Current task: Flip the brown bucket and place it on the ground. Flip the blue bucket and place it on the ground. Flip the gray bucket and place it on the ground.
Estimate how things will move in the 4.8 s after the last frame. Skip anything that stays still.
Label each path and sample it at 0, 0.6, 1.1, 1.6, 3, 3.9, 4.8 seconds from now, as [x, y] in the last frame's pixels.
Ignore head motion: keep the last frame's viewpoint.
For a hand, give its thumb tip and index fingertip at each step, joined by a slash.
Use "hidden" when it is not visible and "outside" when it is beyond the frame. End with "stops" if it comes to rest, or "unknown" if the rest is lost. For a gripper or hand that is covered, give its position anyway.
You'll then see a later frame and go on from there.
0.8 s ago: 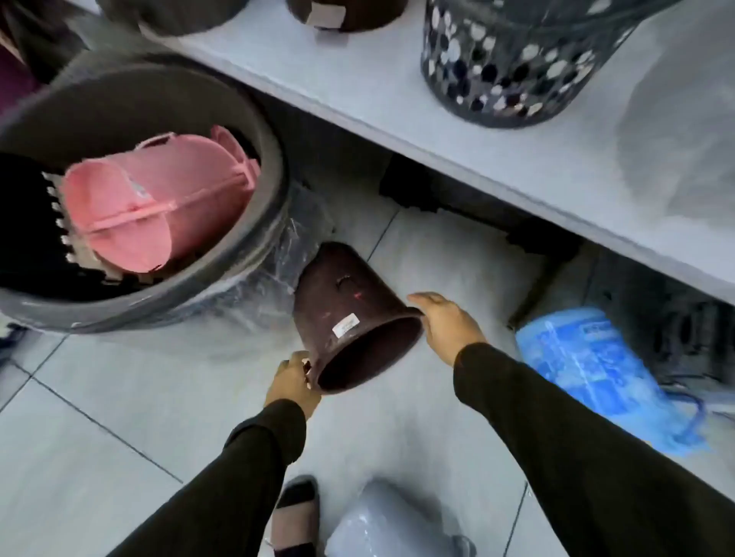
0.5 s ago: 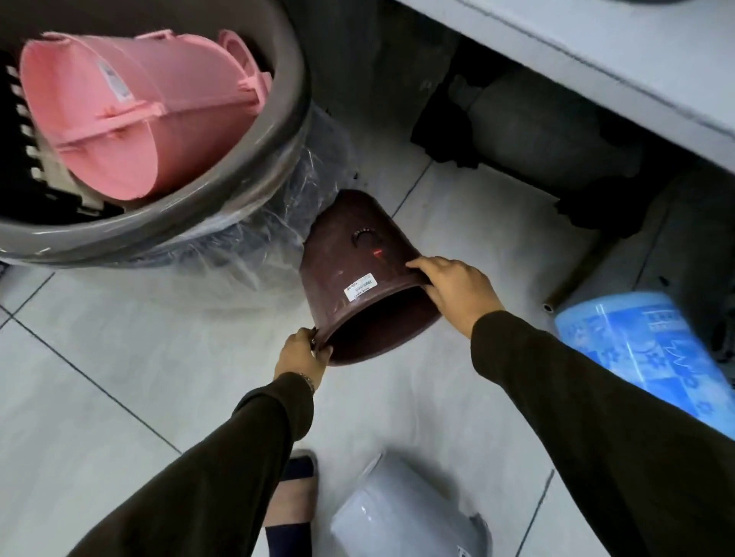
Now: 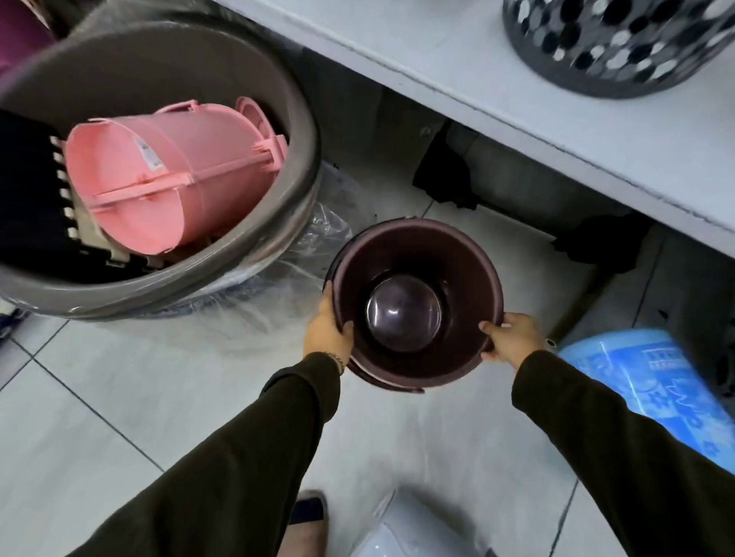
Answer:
blue patterned plastic bucket: [649, 385] [649, 385] [649, 385] [687, 453] [717, 479] [717, 479] outside
gray plastic bucket: [413, 528] [413, 528] [413, 528] [413, 528] outside outside hidden
left hand: [348, 322]/[327, 283] [426, 352]/[423, 308] [671, 553]/[665, 505] [703, 508]/[687, 505] outside outside [675, 489]/[636, 444]
right hand: [480, 327]/[483, 325] [534, 389]/[556, 358] outside outside outside outside outside

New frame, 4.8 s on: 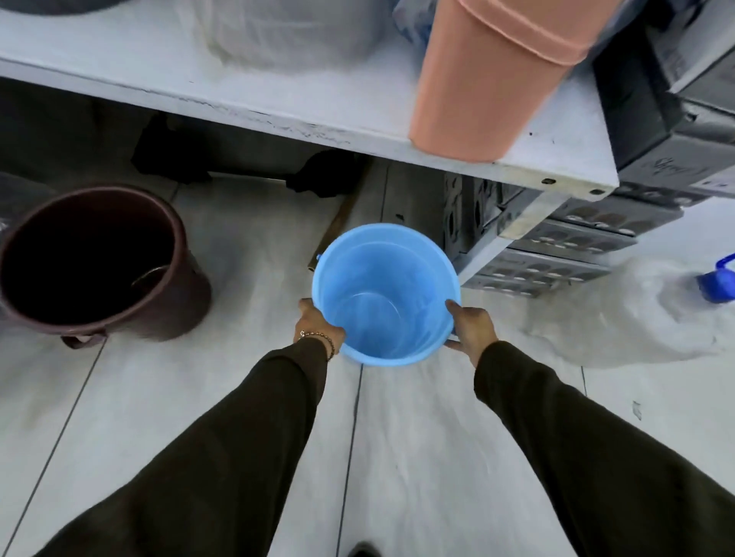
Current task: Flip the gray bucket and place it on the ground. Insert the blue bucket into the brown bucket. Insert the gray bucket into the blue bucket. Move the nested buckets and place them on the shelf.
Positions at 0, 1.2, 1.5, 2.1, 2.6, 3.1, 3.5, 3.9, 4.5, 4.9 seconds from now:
brown plastic bucket: [103, 263] [103, 263] [103, 263] [103, 263] [103, 263] [103, 263] [103, 263] [27, 342] outside hidden
blue patterned plastic bucket: [386, 294] outside outside outside outside outside outside outside hidden hidden
gray plastic bucket: hidden [134, 498] [134, 498] [159, 543] [95, 516] outside [34, 287] [67, 291] hidden hidden
left hand: [344, 327]/[321, 308] outside outside [117, 541]/[112, 532] [67, 541]/[64, 487] outside [27, 331]/outside [42, 351]/[51, 360] unknown
right hand: [450, 301]/[446, 313] [112, 280]/[143, 259] [147, 303]/[186, 285] [247, 531]/[276, 503] [255, 481]/[273, 440] [79, 250]/[106, 204] [140, 302]/[181, 248] [157, 309]/[187, 284] outside unknown

